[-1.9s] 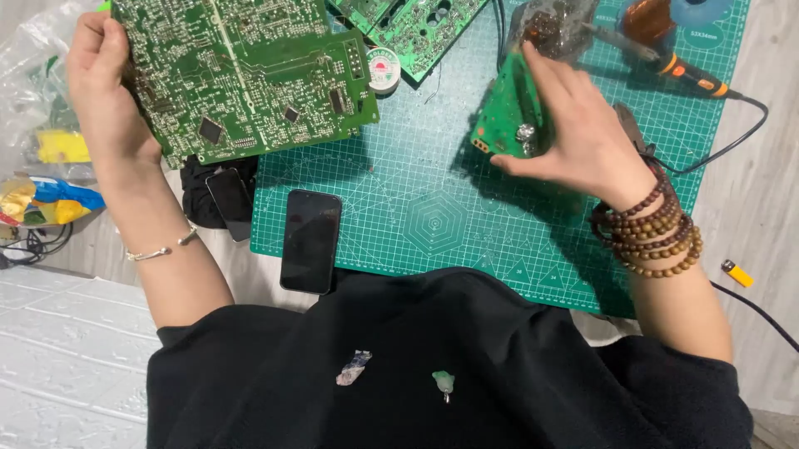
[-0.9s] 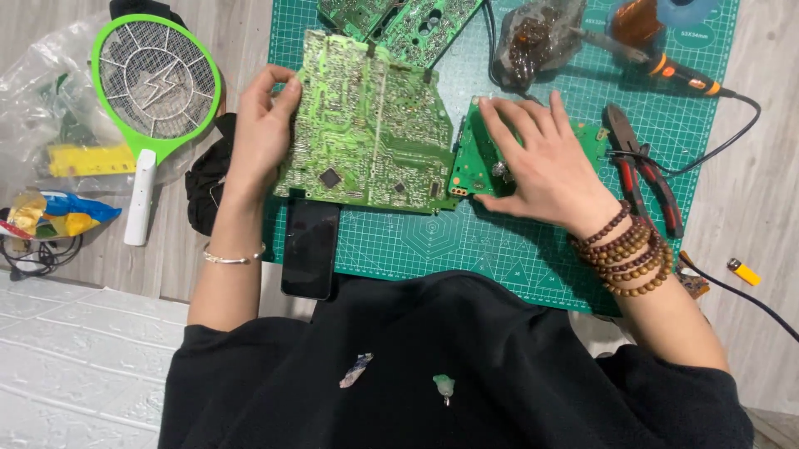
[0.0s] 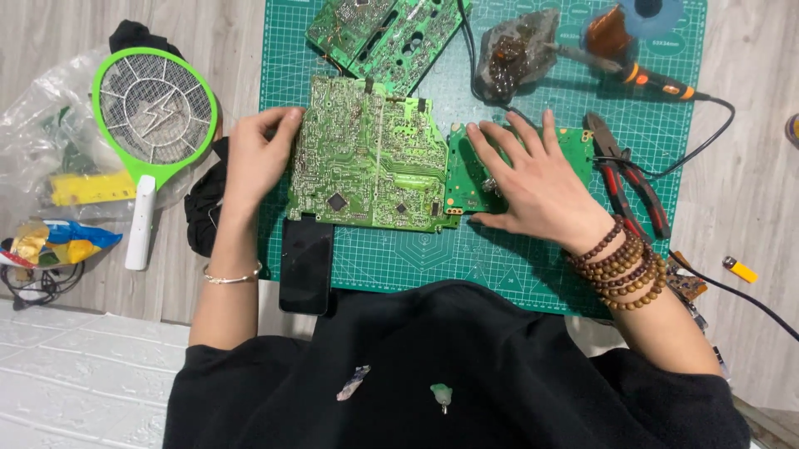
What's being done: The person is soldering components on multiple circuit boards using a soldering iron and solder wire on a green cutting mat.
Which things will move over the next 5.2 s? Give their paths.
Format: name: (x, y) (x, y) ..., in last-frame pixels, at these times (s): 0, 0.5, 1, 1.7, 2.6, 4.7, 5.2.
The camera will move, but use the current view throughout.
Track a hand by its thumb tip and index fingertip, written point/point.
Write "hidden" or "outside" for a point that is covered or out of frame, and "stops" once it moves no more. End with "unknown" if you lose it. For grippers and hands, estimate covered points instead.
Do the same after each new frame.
dark green circuit board with holes: (390, 35) (398, 32) (397, 11) (366, 11) (342, 44) stops
left hand: (297, 116)/(298, 113) (421, 91)/outside (397, 70)/outside (353, 89)/outside (397, 55)/(408, 40) (593, 48)/(592, 38) (541, 141)/(560, 103)
right hand: (477, 218)/(471, 124) (488, 191)/(509, 105) (498, 185)/(511, 110) (494, 198)/(500, 139) (484, 215)/(480, 184) (522, 112)/(547, 44) (601, 101)/(566, 105)

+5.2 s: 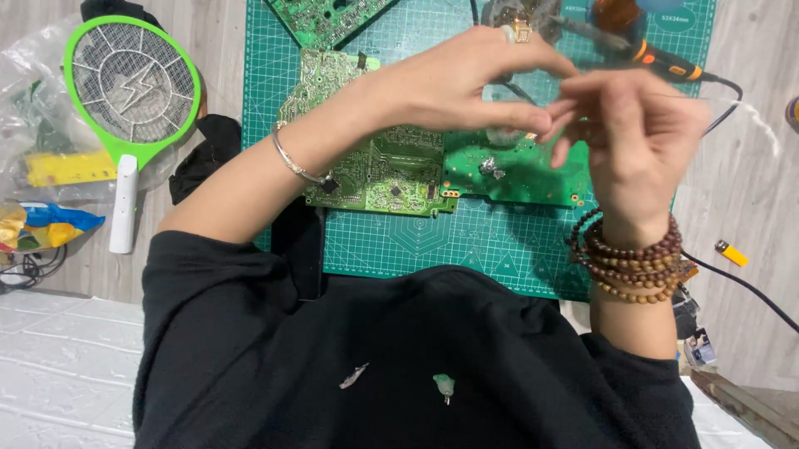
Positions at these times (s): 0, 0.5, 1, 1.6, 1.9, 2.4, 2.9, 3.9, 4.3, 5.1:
white solder wire spool: (506, 115) (509, 87) (493, 76) (453, 54) (448, 49) (442, 42) stops
thin piece of solder wire: (705, 100) (758, 113) (747, 145) (608, 188) (558, 204) (492, 224) (489, 223) stops
orange and black soldering iron: (640, 51) (640, 51) (640, 51) (640, 51) (640, 51) (640, 51) (640, 51) (649, 130) (607, 180) (603, 182)
left hand: (546, 124)/(567, 83) (517, 92)/(519, 76) (482, 87)/(487, 64) (431, 60)/(436, 44) (429, 40)/(414, 44) (408, 51)/(413, 35) (382, 213)/(389, 198) (459, 226)/(464, 216) (446, 203)/(450, 193) (452, 206)/(456, 185)
right hand: (612, 81)/(572, 85) (720, 90)/(657, 84) (716, 122)/(660, 115) (648, 149)/(608, 168) (545, 216)/(555, 240) (503, 234)/(516, 227) (692, 105)/(653, 94) (717, 123)/(696, 140) (671, 169)/(657, 179) (664, 174)/(658, 186)

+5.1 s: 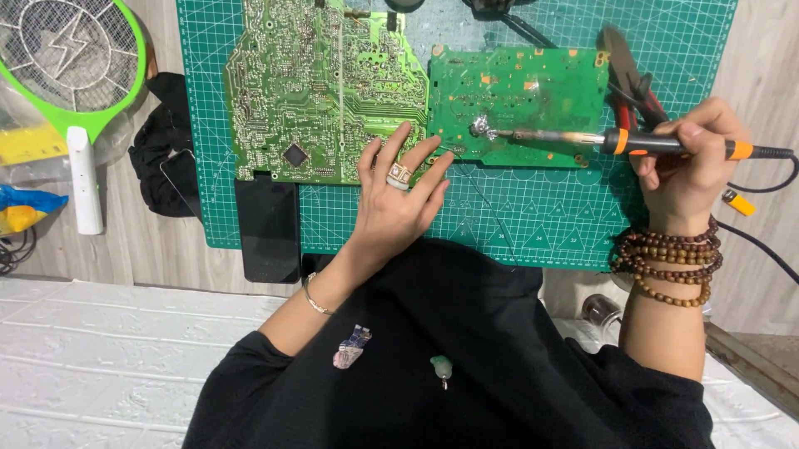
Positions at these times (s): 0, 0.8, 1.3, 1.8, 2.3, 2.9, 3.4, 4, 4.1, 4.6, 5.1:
left hand: (445, 179)/(448, 155) (444, 180)/(450, 157) (444, 180)/(449, 156) (445, 179)/(449, 155) (444, 179)/(448, 157) (444, 179)/(447, 156) (445, 179)/(448, 157) (446, 180)/(448, 157) (446, 180)/(449, 158) (446, 181)/(449, 158) (468, 176)/(470, 146)

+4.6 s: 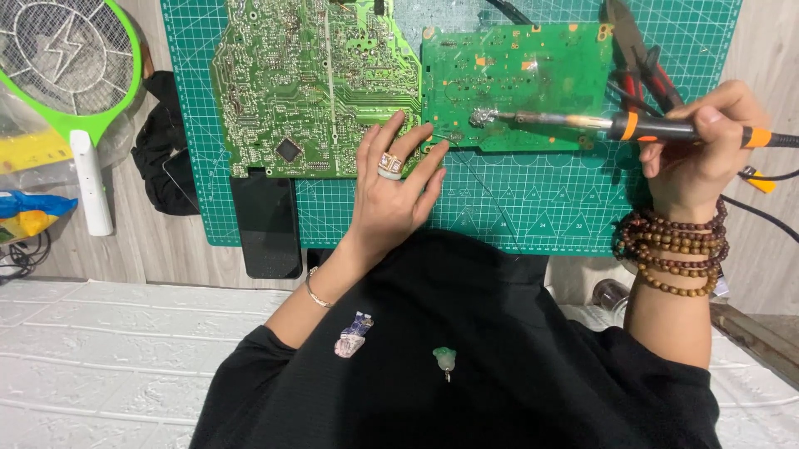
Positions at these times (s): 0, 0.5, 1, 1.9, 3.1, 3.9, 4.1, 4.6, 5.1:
left hand: (443, 170)/(445, 145) (465, 164)/(467, 132) (473, 161)/(476, 127) (469, 164)/(476, 136) (456, 161)/(458, 146) (456, 163)/(460, 146) stops

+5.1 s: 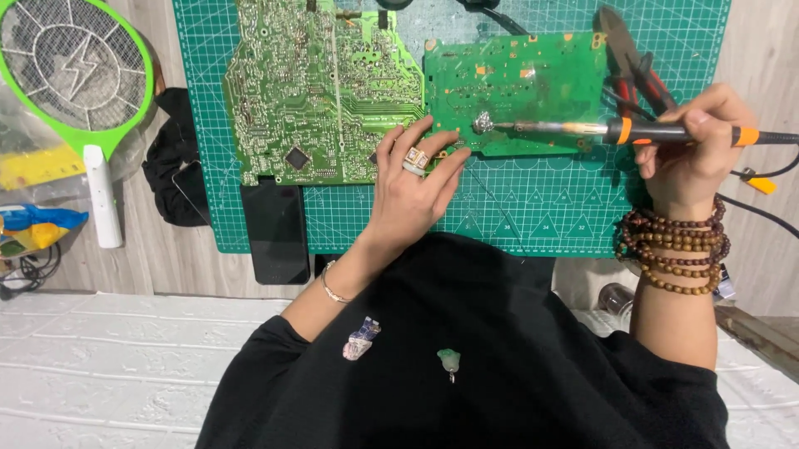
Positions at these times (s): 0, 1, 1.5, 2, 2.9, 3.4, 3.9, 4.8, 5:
orange and black soldering iron: (624, 131) (625, 130) (622, 134) (624, 128) (635, 131) (643, 126) (635, 133) stops
right hand: (701, 110)/(685, 125) (703, 112)/(687, 125) (700, 114)/(681, 132) (699, 113)/(685, 127) (715, 116)/(696, 129) (722, 113)/(702, 126) (716, 115)/(694, 129) stops

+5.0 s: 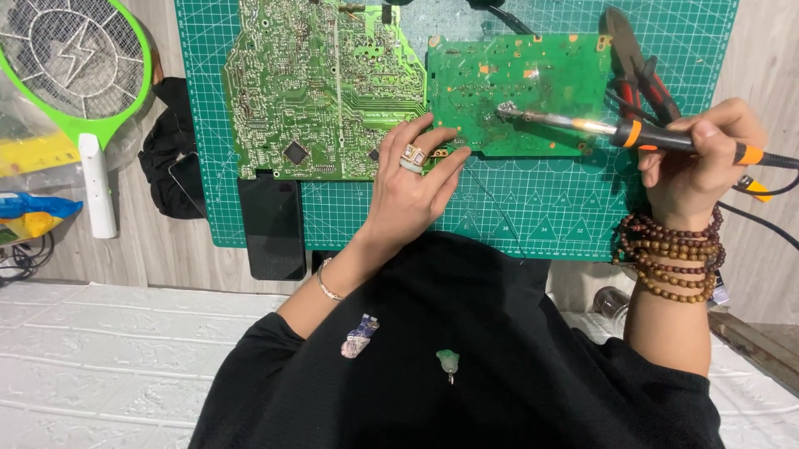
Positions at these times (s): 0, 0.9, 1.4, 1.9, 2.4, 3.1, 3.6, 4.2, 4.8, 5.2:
orange and black soldering iron: (633, 133) (635, 134) (635, 132) (636, 130) (652, 122) (670, 113) (648, 127) (647, 127) (651, 124) (654, 123)
right hand: (709, 122)/(696, 137) (710, 122)/(697, 137) (714, 121)/(702, 133) (710, 118)/(696, 135) (730, 111)/(701, 120) (762, 110)/(712, 116) (742, 112)/(698, 129) stops

